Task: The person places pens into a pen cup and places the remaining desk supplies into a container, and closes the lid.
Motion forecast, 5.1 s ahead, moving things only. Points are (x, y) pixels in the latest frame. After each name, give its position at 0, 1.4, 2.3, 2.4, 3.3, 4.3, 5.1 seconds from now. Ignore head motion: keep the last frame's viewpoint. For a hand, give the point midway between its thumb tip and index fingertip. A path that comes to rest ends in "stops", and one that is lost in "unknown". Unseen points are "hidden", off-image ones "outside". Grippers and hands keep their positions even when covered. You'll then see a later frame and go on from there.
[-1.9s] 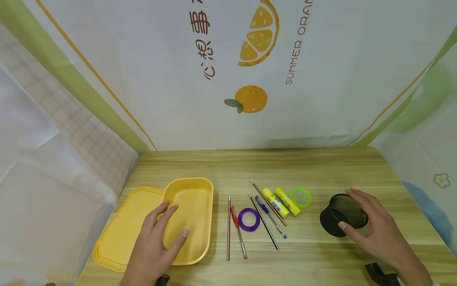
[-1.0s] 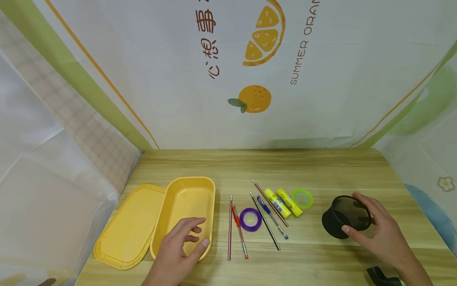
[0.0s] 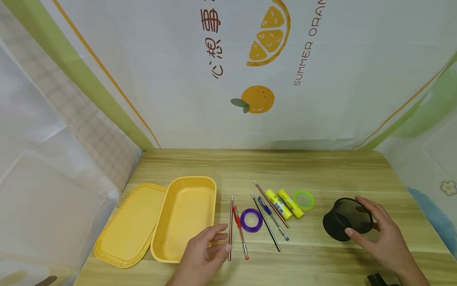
red striped pencil: (231, 228) (232, 227) (234, 227) (235, 228) (239, 228) (245, 216) (260, 196)
left hand: (228, 236) (233, 229) (232, 229) (231, 230) (236, 227) (245, 216) (260, 200)

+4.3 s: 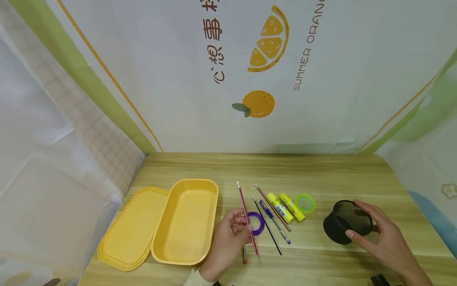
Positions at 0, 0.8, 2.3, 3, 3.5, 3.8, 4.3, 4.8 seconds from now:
red striped pencil: (247, 218) (261, 199) (320, 190) (331, 203) (335, 206) (337, 209) stops
left hand: (247, 219) (262, 202) (320, 190) (330, 199) (332, 201) (333, 206) (328, 201) (308, 194)

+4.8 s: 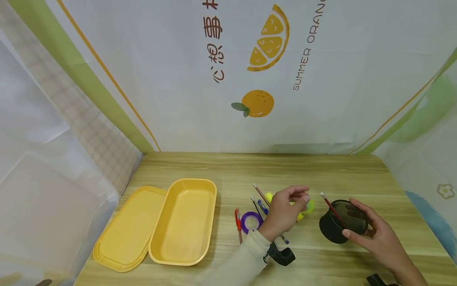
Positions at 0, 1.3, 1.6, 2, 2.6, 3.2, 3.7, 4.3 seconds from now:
red gel pen: (240, 232) (240, 232) (240, 232) (240, 232) (242, 241) (241, 239) (241, 239) (242, 234)
left hand: (307, 194) (254, 199) (246, 208) (239, 219) (238, 225) (239, 229) (236, 226) (236, 221)

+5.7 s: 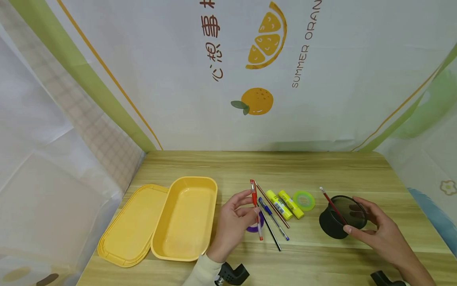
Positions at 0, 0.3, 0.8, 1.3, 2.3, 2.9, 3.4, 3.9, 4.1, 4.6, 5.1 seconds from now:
red gel pen: (257, 211) (266, 207) (287, 201) (311, 198) (336, 204) (336, 209) (337, 211) (337, 215) stops
left hand: (253, 200) (262, 196) (284, 192) (308, 190) (333, 196) (332, 200) (333, 203) (333, 204) (332, 204) (327, 202) (309, 198)

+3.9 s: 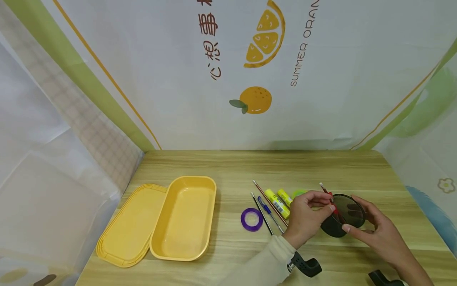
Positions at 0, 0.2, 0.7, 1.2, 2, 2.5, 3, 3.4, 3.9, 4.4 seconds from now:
black pencil: (264, 218) (264, 218) (264, 218) (264, 218) (264, 218) (264, 218) (264, 218) (270, 226) (270, 223) (268, 221)
left hand: (332, 202) (331, 202) (326, 201) (308, 197) (280, 204) (270, 217) (272, 229) (273, 228) (271, 222) (268, 216)

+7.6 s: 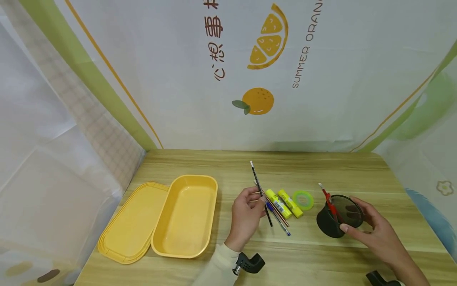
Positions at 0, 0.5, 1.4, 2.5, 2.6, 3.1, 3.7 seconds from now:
black pencil: (261, 194) (277, 188) (312, 191) (326, 201) (325, 202) (326, 204) (330, 209)
left hand: (260, 193) (278, 191) (311, 187) (326, 199) (326, 200) (324, 199) (320, 197)

